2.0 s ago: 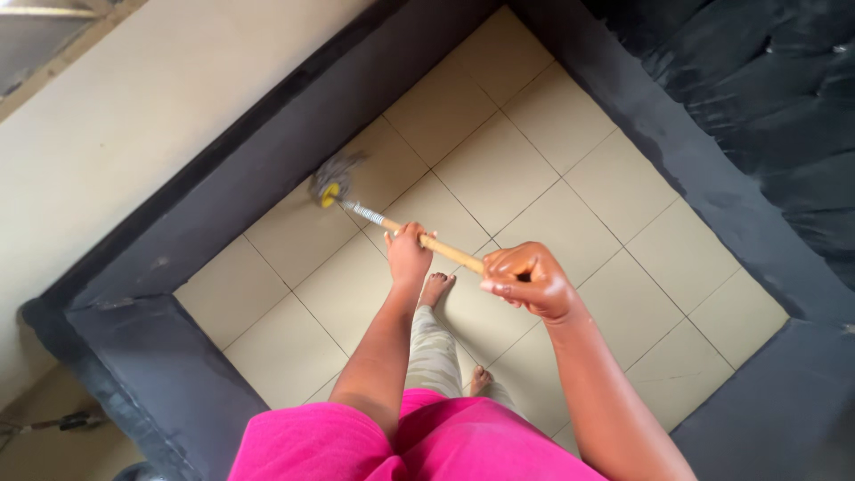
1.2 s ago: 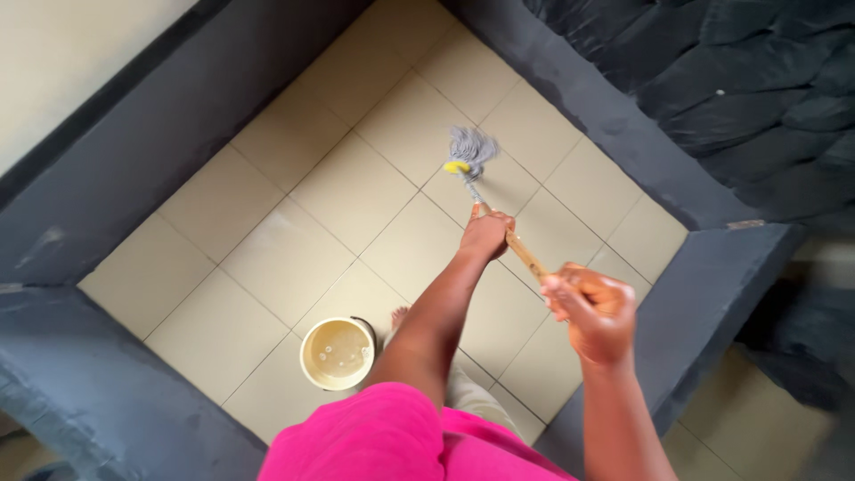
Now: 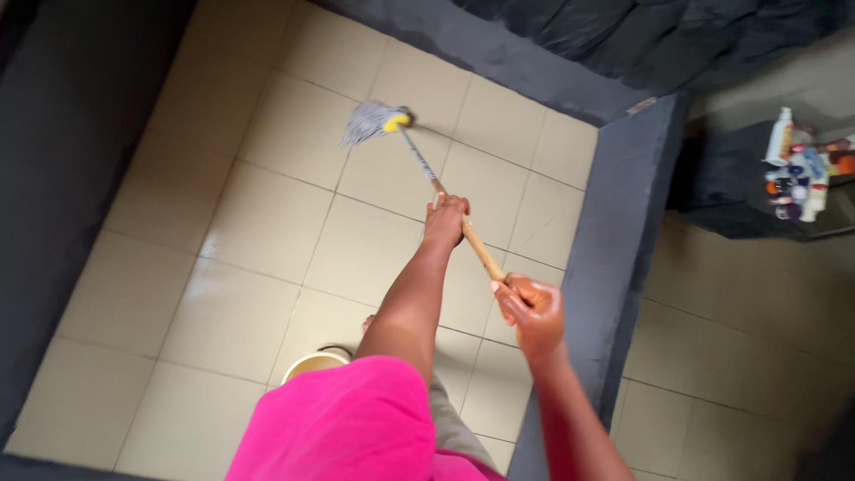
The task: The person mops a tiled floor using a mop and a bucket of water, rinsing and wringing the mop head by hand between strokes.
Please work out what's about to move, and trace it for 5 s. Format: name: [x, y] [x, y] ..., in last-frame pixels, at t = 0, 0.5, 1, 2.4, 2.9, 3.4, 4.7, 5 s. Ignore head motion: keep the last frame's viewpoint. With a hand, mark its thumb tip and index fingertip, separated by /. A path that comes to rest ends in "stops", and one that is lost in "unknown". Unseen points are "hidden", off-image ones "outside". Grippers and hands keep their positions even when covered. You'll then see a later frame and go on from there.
string mop with yellow cap and striped wooden handle: [434, 180] [472, 222] [364, 304] [505, 400] outside [336, 452] [399, 423] [409, 419]
left hand: [464, 221]/[464, 215] [537, 261]/[520, 259] [437, 300]/[425, 306] outside outside [307, 463]/[308, 458] [315, 432]/[317, 416] [314, 426]/[319, 410]
right hand: [493, 285]/[513, 313] [671, 298]/[662, 339] [548, 341]/[571, 375] [504, 394]/[508, 388] outside/[499, 462] [371, 439]/[378, 414] [342, 400]/[335, 379] [337, 391]/[330, 374]

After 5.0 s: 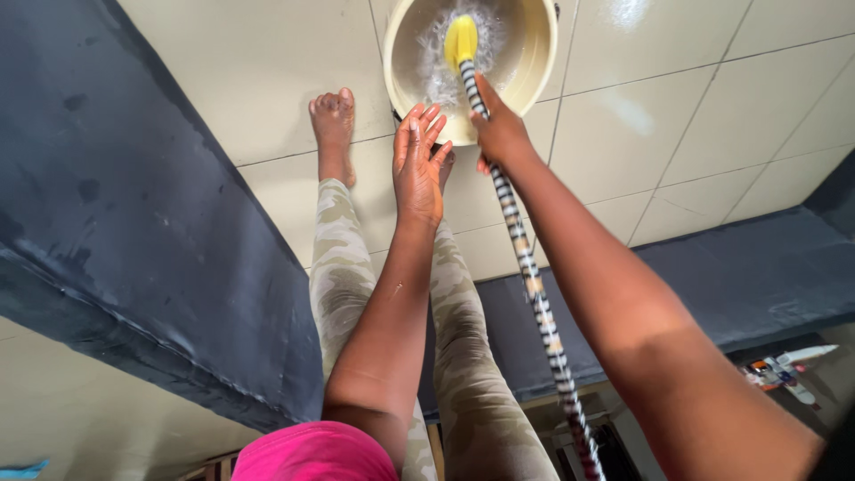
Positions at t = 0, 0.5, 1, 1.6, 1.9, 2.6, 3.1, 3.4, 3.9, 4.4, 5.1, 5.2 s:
string mop with yellow cap and striped wooden handle: [534, 286] [558, 289] [543, 300] [517, 308] [520, 306] [517, 294] [546, 313] [543, 315] [531, 318] [530, 336] [751, 329] [733, 323]
left hand: [411, 123]/[422, 103] [427, 101]/[461, 110] [486, 84]/[537, 73] [477, 121]/[487, 124] [497, 130]/[507, 132] [444, 146]/[500, 128] [519, 143]/[526, 124] [513, 141]/[518, 125] [492, 150]/[497, 141] [489, 122]/[493, 124] [718, 214]/[683, 208] [728, 277]/[695, 255]
right hand: [472, 117]/[482, 74] [517, 162]/[517, 120] [573, 232]/[504, 236] [470, 74]/[467, 47] [488, 95]/[447, 61] [591, 67]/[540, 97] [457, 82]/[486, 106] [459, 92]/[485, 109] [454, 100]/[471, 105] [523, 217]/[572, 150] [734, 384]/[742, 321] [734, 417]/[817, 378]

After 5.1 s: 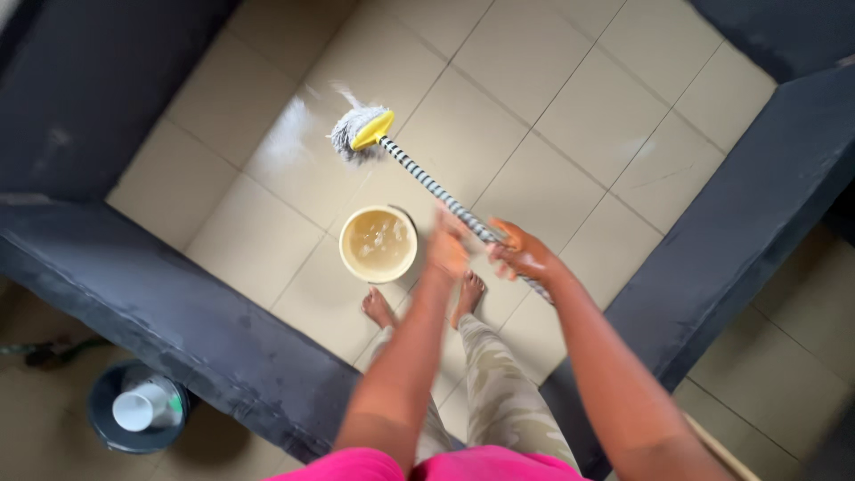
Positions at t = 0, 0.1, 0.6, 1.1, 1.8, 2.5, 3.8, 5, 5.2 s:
string mop with yellow cap and striped wooden handle: [478, 227] [493, 229] [584, 240] [539, 138] [588, 37] outside outside [705, 44] outside
left hand: [438, 206]/[460, 209] [485, 215]/[490, 217] [539, 172]/[506, 166] [544, 169]/[508, 160] [586, 88]/[560, 71] [617, 89]/[613, 62] [595, 75]/[576, 57] [674, 158]/[671, 157] [556, 97]/[557, 92]
right hand: [493, 252]/[495, 225] [511, 264]/[517, 218] [676, 318]/[643, 271] [639, 257]/[619, 200] [725, 261]/[722, 213] [774, 90]/[756, 127] [749, 66]/[733, 84] outside [780, 80]/[752, 102]

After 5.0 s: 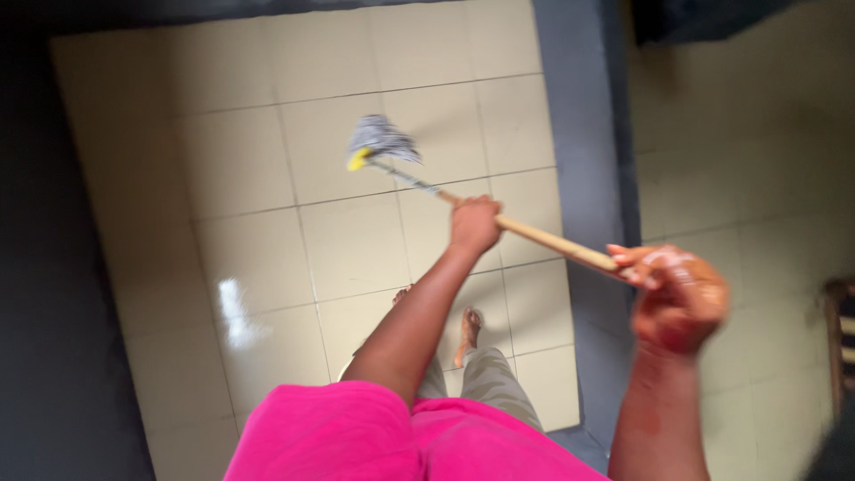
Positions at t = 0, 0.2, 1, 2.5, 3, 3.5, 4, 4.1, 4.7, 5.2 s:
string mop with yellow cap and striped wooden handle: [438, 192] [327, 220] [536, 310] outside outside [45, 409] outside outside outside [82, 150]
left hand: [496, 220]/[494, 220] [388, 234]/[386, 231] [575, 287]/[562, 284] [359, 443]/[347, 433] [309, 427]/[314, 416] [184, 347]/[180, 339] [115, 352]/[111, 359] [117, 338]/[121, 348] [32, 189]/[24, 188] [226, 172]/[215, 150]
right hand: [672, 261]/[650, 290] [491, 254]/[489, 277] [725, 400]/[723, 414] outside outside outside outside outside outside [12, 272]/[22, 284]

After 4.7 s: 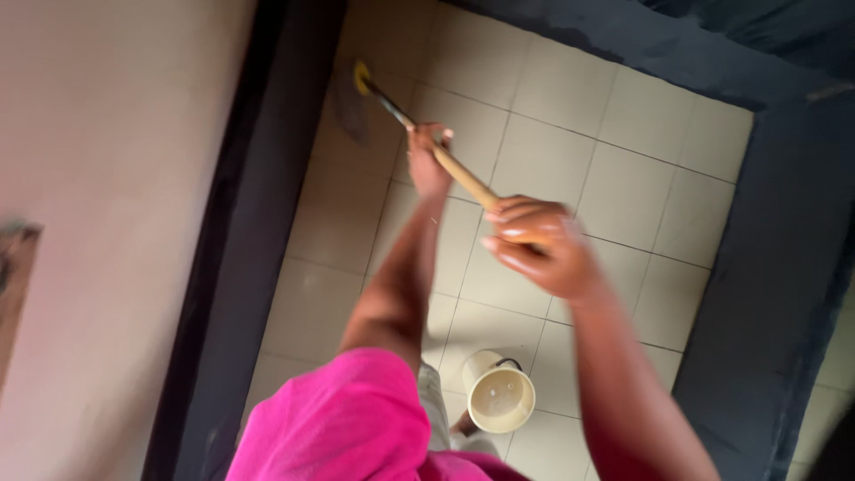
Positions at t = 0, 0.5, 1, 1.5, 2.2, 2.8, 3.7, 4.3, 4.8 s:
string mop with yellow cap and striped wooden handle: [407, 124] [525, 124] [507, 236] [449, 190] [659, 461] outside outside outside outside
left hand: [447, 132]/[438, 127] [547, 174]/[540, 150] [569, 252]/[548, 258] [477, 215]/[464, 208] [661, 446]/[646, 439] [625, 475]/[619, 459] outside [831, 330]/[834, 324] outside
right hand: [487, 242]/[507, 230] [597, 237]/[588, 247] [842, 362]/[813, 403] [570, 310]/[558, 316] outside outside outside outside outside

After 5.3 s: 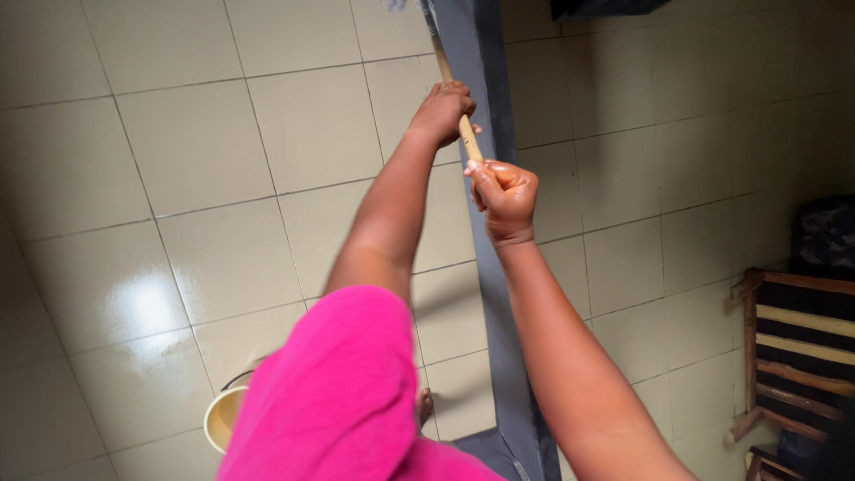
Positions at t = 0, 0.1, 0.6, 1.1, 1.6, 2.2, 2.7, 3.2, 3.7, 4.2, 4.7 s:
string mop with yellow cap and striped wooden handle: [438, 48] [439, 43] [442, 37] [363, 60] [314, 176] outside outside outside outside outside outside
left hand: [481, 131]/[465, 120] [495, 127]/[474, 116] [531, 95]/[525, 90] [433, 133]/[433, 132] [447, 191]/[428, 198] [450, 374]/[449, 372] [389, 454]/[384, 454] outside outside outside outside
right hand: [481, 160]/[475, 174] [496, 157]/[492, 178] [587, 122]/[604, 162] [489, 170]/[505, 209] [492, 249]/[494, 267] outside outside outside outside outside outside

